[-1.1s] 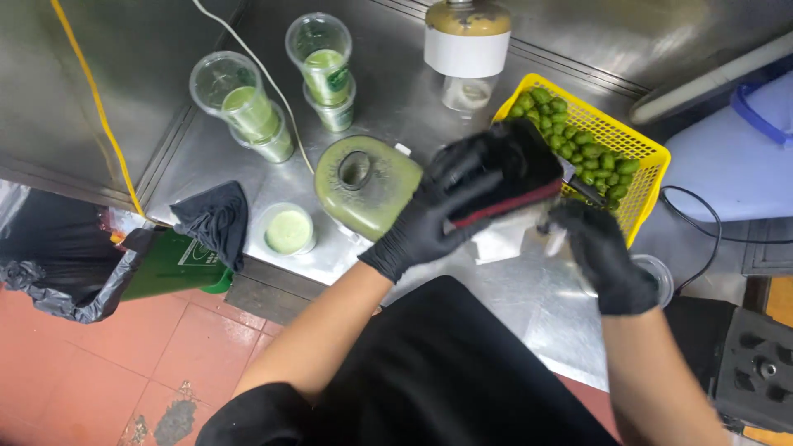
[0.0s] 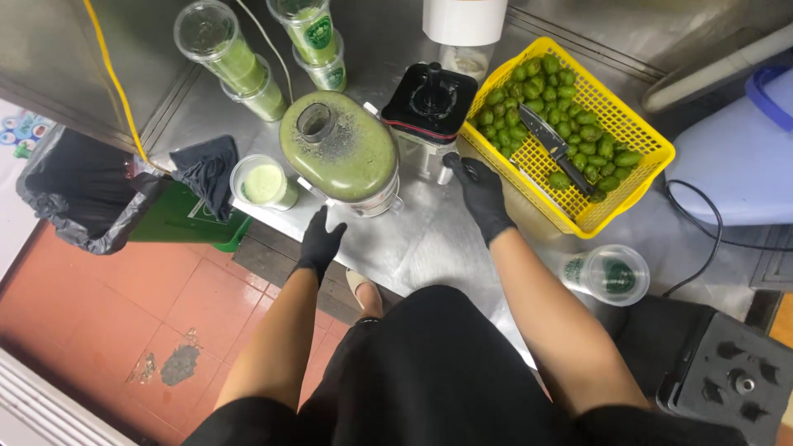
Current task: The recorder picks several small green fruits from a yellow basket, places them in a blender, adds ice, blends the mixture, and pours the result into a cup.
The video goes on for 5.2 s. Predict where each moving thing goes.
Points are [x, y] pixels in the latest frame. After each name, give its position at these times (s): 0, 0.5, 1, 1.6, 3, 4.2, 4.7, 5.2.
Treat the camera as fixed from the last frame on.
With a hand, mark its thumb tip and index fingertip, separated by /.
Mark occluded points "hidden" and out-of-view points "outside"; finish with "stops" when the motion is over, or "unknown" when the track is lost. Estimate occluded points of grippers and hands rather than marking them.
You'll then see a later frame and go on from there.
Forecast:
stack of clear plastic cups with green logo: [607, 274] [607, 274] [543, 282] [467, 317] [528, 234] stops
clear plastic cup: hidden hidden hidden [371, 362] [334, 290] [373, 249] [401, 244] [422, 236]
clear plastic juice pitcher: hidden hidden hidden hidden hidden [406, 219] [439, 212] [478, 203]
left hand: [345, 226]/[323, 207] [330, 219]/[322, 204] [331, 214]/[317, 203] [396, 347]/[420, 301] [345, 317]/[318, 263] [383, 268]/[363, 225] [415, 265]/[389, 221] [439, 264]/[409, 216]
right hand: [453, 170]/[458, 166] [638, 282]/[663, 276] [573, 291]/[583, 287] [510, 300]/[502, 290] [403, 211]/[403, 215] [423, 245]/[422, 250] [446, 249]/[454, 246] [469, 252]/[476, 248]

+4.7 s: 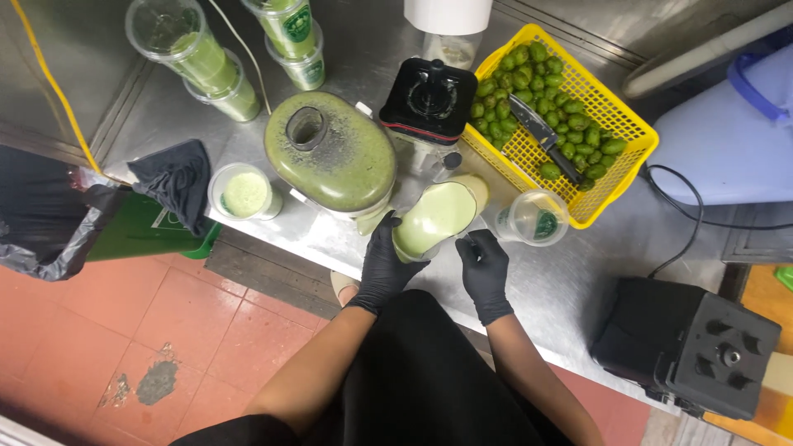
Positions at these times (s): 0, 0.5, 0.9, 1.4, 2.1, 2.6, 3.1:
clear plastic cup: [411, 242] [437, 234] [450, 227] [429, 240] [335, 290] [436, 282] [501, 289]
clear plastic juice pitcher: [450, 207] [497, 198] [528, 199] [495, 208] [388, 229] [398, 234] [398, 234]
left hand: [427, 262]/[398, 219] [456, 261]/[422, 214] [469, 261]/[430, 211] [447, 273]/[409, 230] [362, 310]/[315, 287] [445, 310]/[419, 265] [500, 320]/[488, 253]
right hand: [457, 244]/[465, 240] [488, 248]/[496, 243] [508, 255]/[517, 254] [494, 261]/[504, 251] [418, 211]/[413, 204] [464, 281]/[460, 265] [526, 301]/[528, 284]

